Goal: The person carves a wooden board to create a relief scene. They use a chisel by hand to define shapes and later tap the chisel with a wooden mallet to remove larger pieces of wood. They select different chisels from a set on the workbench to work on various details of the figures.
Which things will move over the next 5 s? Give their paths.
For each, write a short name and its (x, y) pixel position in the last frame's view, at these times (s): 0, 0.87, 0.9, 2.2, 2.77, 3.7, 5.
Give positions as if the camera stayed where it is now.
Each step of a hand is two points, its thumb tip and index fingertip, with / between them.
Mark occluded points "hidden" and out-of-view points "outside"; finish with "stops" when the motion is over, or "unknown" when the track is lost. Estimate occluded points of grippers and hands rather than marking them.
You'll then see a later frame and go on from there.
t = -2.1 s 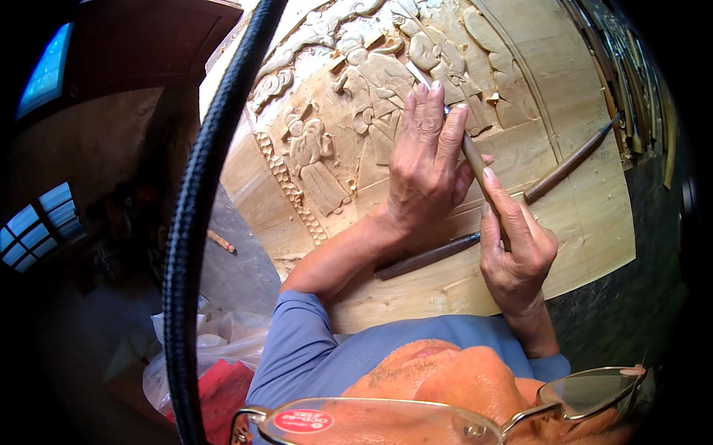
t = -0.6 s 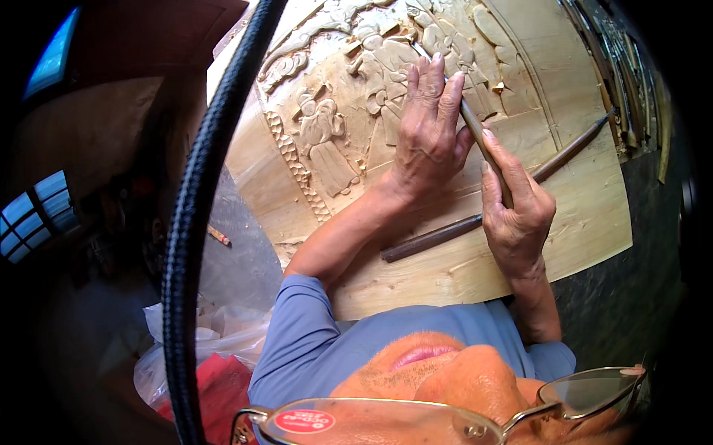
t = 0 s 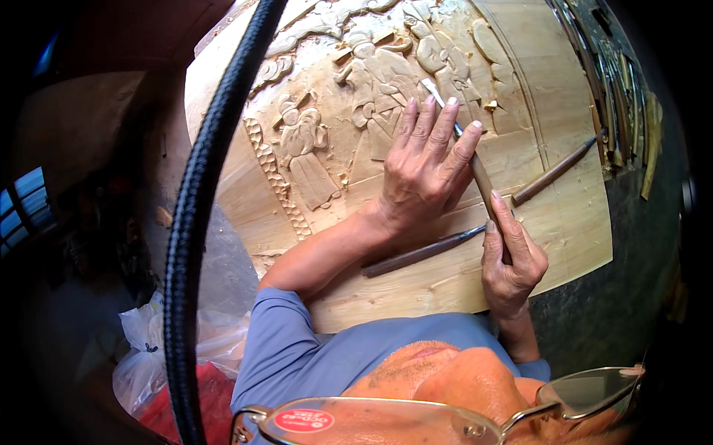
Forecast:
long chisel with light brown wooden handle: (475, 164) (474, 154) (469, 147) (476, 154) (475, 152) (466, 138) (496, 155)
left hand: (467, 163)/(478, 123) (481, 163)/(475, 122) (479, 159)/(471, 117) (480, 163)/(472, 115) (474, 152)/(467, 107) (461, 138)/(459, 93) (494, 171)/(494, 125)
right hand: (491, 221)/(496, 191) (488, 204)/(490, 172) (487, 204)/(489, 171) (496, 214)/(496, 180) (491, 206)/(491, 173) (478, 194)/(480, 161) (519, 212)/(517, 184)

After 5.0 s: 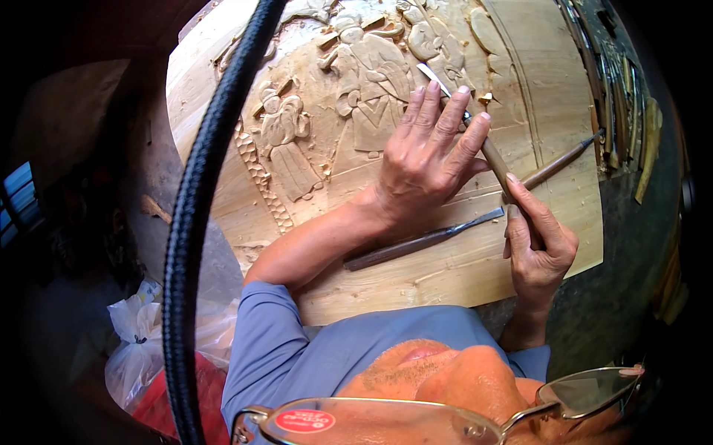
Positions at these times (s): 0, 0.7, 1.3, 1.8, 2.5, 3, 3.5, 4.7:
long chisel with light brown wooden handle: (488, 149) (484, 147) (492, 144) (485, 145) (478, 149) (473, 143) (467, 143) (464, 147)
left hand: (485, 165)/(487, 117) (483, 155)/(484, 108) (485, 156)/(484, 108) (484, 154)/(480, 110) (481, 153)/(473, 109) (471, 139)/(462, 101) (475, 142)/(460, 104) (465, 136)/(458, 104)
right hand: (509, 209)/(509, 180) (508, 199)/(505, 169) (511, 202)/(510, 171) (508, 198)/(507, 169) (501, 203)/(497, 172) (483, 196)/(485, 167) (480, 204)/(481, 174) (474, 204)/(475, 175)

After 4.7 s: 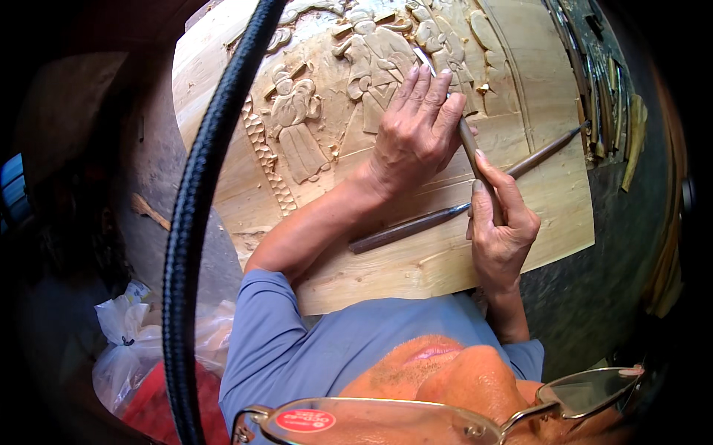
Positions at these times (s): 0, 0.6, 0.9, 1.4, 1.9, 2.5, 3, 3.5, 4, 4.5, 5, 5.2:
long chisel with light brown wooden handle: (465, 131) (460, 120) (457, 128) (493, 115) (471, 137) (461, 144) (457, 143) (462, 147) (458, 140) (460, 141) (450, 122) (459, 135)
left hand: (465, 123)/(459, 93) (467, 112)/(455, 82) (458, 116)/(453, 88) (476, 136)/(480, 79) (466, 138)/(466, 101) (462, 142)/(463, 107) (457, 139)/(459, 105) (461, 143)/(459, 105) (456, 134)/(459, 99) (459, 133)/(458, 95) (449, 115)/(448, 77) (459, 124)/(454, 88)
right hand: (475, 184)/(476, 156) (474, 170)/(473, 140) (464, 181)/(464, 151) (516, 163)/(509, 131) (489, 202)/(495, 170) (480, 206)/(480, 175) (472, 199)/(475, 174) (473, 198)/(480, 168) (472, 194)/(475, 165) (471, 191)/(479, 159) (463, 174)/(471, 140) (470, 187)/(477, 154)

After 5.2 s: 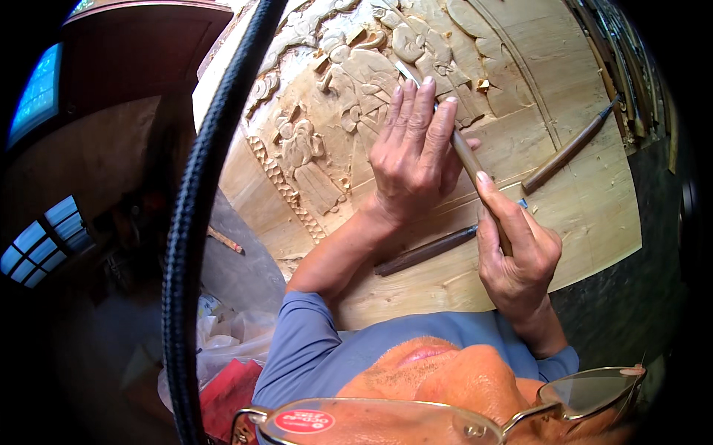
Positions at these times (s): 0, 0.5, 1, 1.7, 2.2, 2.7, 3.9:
long chisel with light brown wooden handle: (463, 149) (461, 143) (459, 138) (507, 117) (467, 141) (485, 131) hidden
left hand: (468, 133)/(449, 95) (462, 129)/(447, 92) (451, 118)/(439, 77) (466, 131)/(450, 82) (437, 142)/(436, 114) (451, 119)/(462, 91) (411, 70)/(385, 52)
right hand: (483, 205)/(479, 171) (483, 200)/(477, 166) (480, 188)/(473, 156) (518, 175)/(515, 132) (515, 218)/(503, 182) (529, 198)/(525, 159) outside

